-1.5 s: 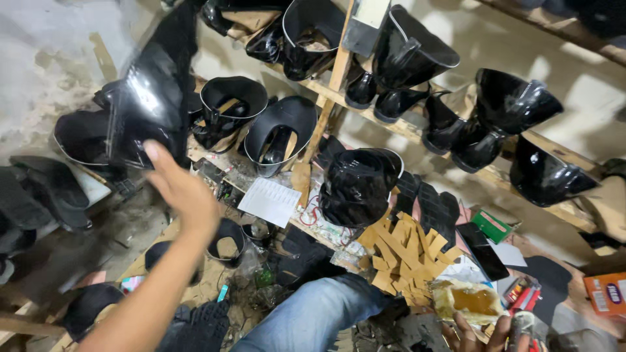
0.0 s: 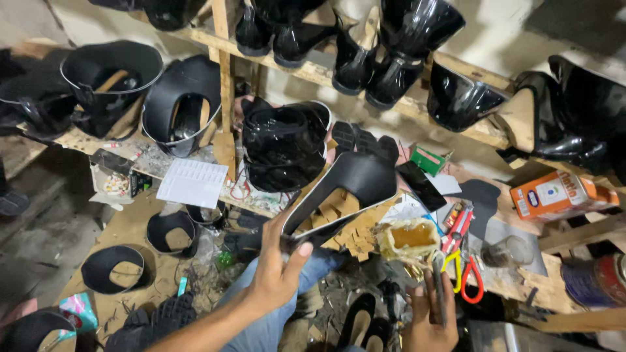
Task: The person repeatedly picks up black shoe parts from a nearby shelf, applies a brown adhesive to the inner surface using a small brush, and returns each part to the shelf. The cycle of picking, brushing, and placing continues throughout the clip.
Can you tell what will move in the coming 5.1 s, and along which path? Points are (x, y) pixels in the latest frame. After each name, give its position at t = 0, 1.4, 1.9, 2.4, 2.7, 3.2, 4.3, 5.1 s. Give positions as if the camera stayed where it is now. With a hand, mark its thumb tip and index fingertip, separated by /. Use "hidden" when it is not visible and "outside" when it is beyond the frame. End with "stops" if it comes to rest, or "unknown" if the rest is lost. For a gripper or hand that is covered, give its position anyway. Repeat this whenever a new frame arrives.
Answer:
glossy black shoe upper: (340, 196) (152, 137) (196, 116) (191, 107) (182, 99) stops
glossy black shoe upper: (286, 132) (286, 132) (286, 132) (286, 132) (286, 132) (268, 141) (345, 235) (351, 275)
small glue brush: (438, 288) (408, 265) (412, 261) (416, 257) (406, 254) (426, 271) (472, 261) (432, 273)
left hand: (305, 247)/(291, 210) (129, 88)/(112, 43) (186, 54)/(184, 47) (197, 57)/(197, 45) (250, 139)/(240, 102) (192, 135)/(199, 141) (352, 241)/(356, 210) (365, 249)/(373, 220)
right hand: (419, 290)/(444, 274) (405, 261)/(406, 249) unknown

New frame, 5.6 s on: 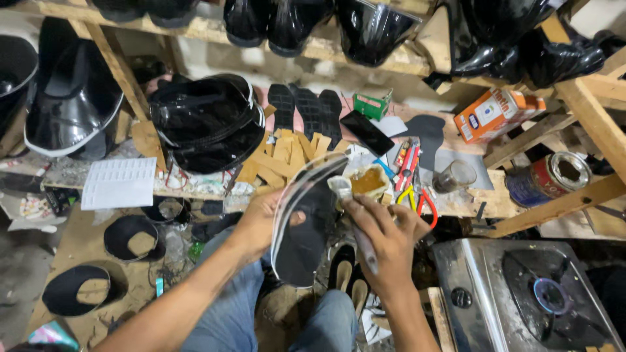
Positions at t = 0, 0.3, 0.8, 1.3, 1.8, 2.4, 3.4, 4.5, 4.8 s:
glossy black shoe upper: (303, 220) (305, 248) (299, 242) (270, 253) (328, 209) (276, 211) (309, 208) (260, 196) (247, 196)
small glue brush: (356, 225) (350, 223) (373, 220) (365, 224) (383, 215) (384, 182) (387, 195) (385, 210) (383, 212)
left hand: (302, 221)/(311, 186) (293, 207)/(297, 183) (302, 206)/(291, 169) (295, 190)/(294, 169) (298, 176)/(287, 160) (287, 214)/(290, 195) (318, 210)/(315, 199) (300, 199)/(308, 200) (289, 189)/(298, 179)
right hand: (354, 227)/(350, 208) (346, 231)/(340, 218) (353, 220)/(355, 214) (351, 224)/(350, 219) (344, 219)/(364, 191) (373, 185)/(378, 182) (369, 199)/(370, 185) (373, 213)/(370, 199) (367, 216)/(364, 201)

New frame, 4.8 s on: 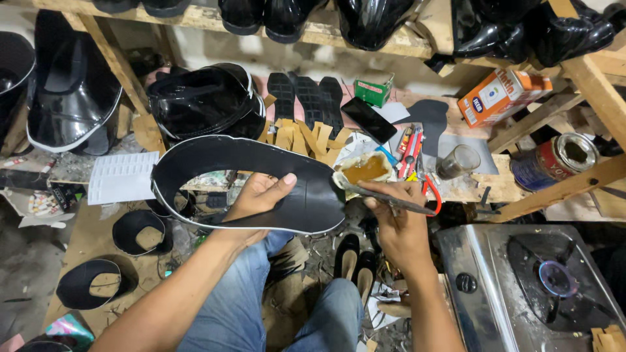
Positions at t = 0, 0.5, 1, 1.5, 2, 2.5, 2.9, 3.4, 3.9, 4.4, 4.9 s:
glossy black shoe upper: (249, 186) (264, 206) (264, 214) (281, 215) (289, 200) (297, 184) (297, 186) (284, 167) (281, 169) (279, 196) (307, 144)
small glue brush: (385, 198) (392, 172) (384, 175) (391, 186) (397, 192) (365, 193) (393, 181) (360, 211) (375, 210) (387, 196) (383, 209)
left hand: (291, 177)/(300, 167) (277, 171)/(284, 189) (290, 200)/(293, 196) (306, 195)/(318, 198) (305, 164)/(310, 173) (312, 161)/(316, 169) (314, 189)/(302, 192) (298, 172)/(298, 161) (300, 179)/(303, 173) (288, 202)/(301, 190) (268, 221)/(259, 181)
right hand: (369, 202)/(366, 187) (379, 179)/(379, 176) (380, 177)/(377, 182) (376, 190)/(370, 181) (372, 189)/(372, 179) (342, 202)/(360, 175) (374, 180)/(369, 175) (346, 216)/(345, 209) (361, 216)/(351, 212) (367, 200)/(382, 173) (319, 218)/(387, 189)

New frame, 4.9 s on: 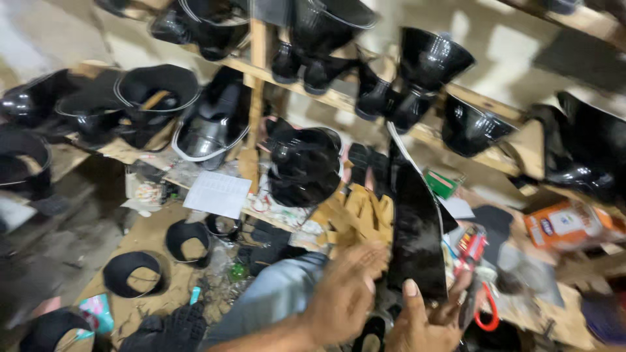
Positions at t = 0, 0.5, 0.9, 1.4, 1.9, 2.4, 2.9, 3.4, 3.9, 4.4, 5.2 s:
glossy black shoe upper: (416, 220) (287, 221) (86, 111) (122, 89) (197, 85) stops
glossy black shoe upper: (303, 156) (303, 156) (303, 156) (303, 156) (303, 156) (303, 156) (303, 156) (256, 168) (290, 247) (379, 271) (355, 291)
small glue brush: (469, 298) (393, 264) (421, 247) (423, 266) (425, 282) (426, 298) (455, 304) (442, 243) (456, 274) (486, 305) (472, 317)
left hand: (367, 273)/(371, 237) (236, 267)/(219, 224) (89, 85)/(49, 51) (181, 59)/(172, 44) (199, 94)/(182, 66) (229, 202)/(230, 187) (272, 141)/(263, 110) (222, 206)/(225, 212) (341, 248)/(345, 226) (398, 272)/(407, 242) (383, 270)/(391, 241)
right hand: (406, 286)/(474, 281) (361, 295)/(402, 265) (402, 252)/(427, 236) unknown

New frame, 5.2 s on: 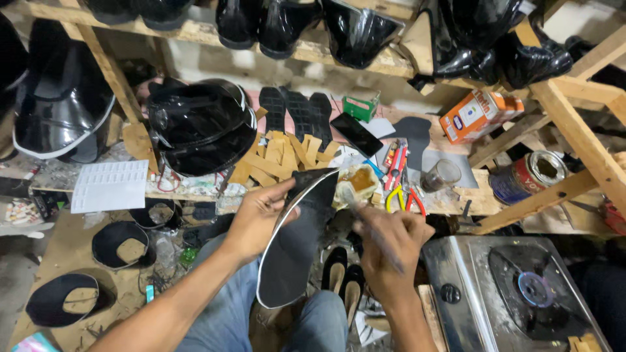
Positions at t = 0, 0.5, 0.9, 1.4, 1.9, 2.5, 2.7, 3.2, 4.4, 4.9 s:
glossy black shoe upper: (295, 238) (265, 240) (297, 218) (274, 227) (284, 217) (295, 228) (298, 226) (292, 220) (283, 214) (247, 193)
small glue brush: (374, 231) (353, 223) (363, 210) (363, 172) (384, 194) (373, 201) (379, 200) (387, 209) (368, 204) (373, 212)
left hand: (295, 212)/(298, 181) (287, 190)/(286, 169) (297, 187)/(285, 158) (278, 209)/(274, 183) (291, 196)/(288, 172) (312, 206)/(318, 186) (315, 204)/(311, 191) (315, 201)/(306, 161) (307, 211)/(309, 206) (281, 175)/(284, 169)
right hand: (358, 226)/(355, 207) (349, 228)/(342, 221) (324, 218)/(346, 192) (356, 178)/(366, 181) (374, 196)/(375, 197) (366, 201)/(364, 184) (366, 206)/(364, 195) (368, 211)/(365, 203) (358, 210)/(352, 201) (360, 215)/(350, 215)

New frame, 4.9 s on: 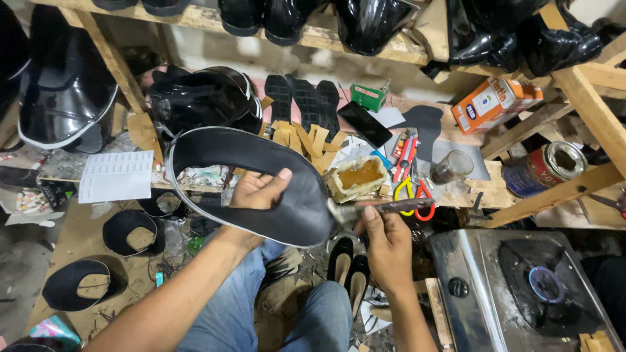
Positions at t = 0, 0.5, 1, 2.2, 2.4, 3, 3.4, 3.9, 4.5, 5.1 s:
glossy black shoe upper: (252, 186) (239, 189) (259, 194) (297, 209) (291, 203) (293, 187) (286, 185) (279, 166) (266, 169) (245, 147)
small glue brush: (381, 207) (376, 165) (391, 188) (398, 189) (379, 196) (357, 208) (368, 194) (347, 215) (343, 211) (322, 230)
left hand: (286, 169)/(290, 162) (281, 197)/(283, 195) (304, 201)/(315, 201) (319, 188)/(306, 196) (310, 178)/(300, 187) (300, 166)/(290, 176) (306, 200)/(306, 182) (291, 180)/(287, 174) (277, 178)/(263, 154) (239, 250)/(212, 186)
right hand: (368, 211)/(357, 210) (372, 175)/(376, 176) (377, 192)/(372, 183) (383, 187)/(376, 174) (373, 193)/(366, 198) (336, 219)/(356, 188) (358, 196)/(352, 182) (337, 220)/(333, 212) (300, 247)/(353, 198) (262, 252)/(345, 203)

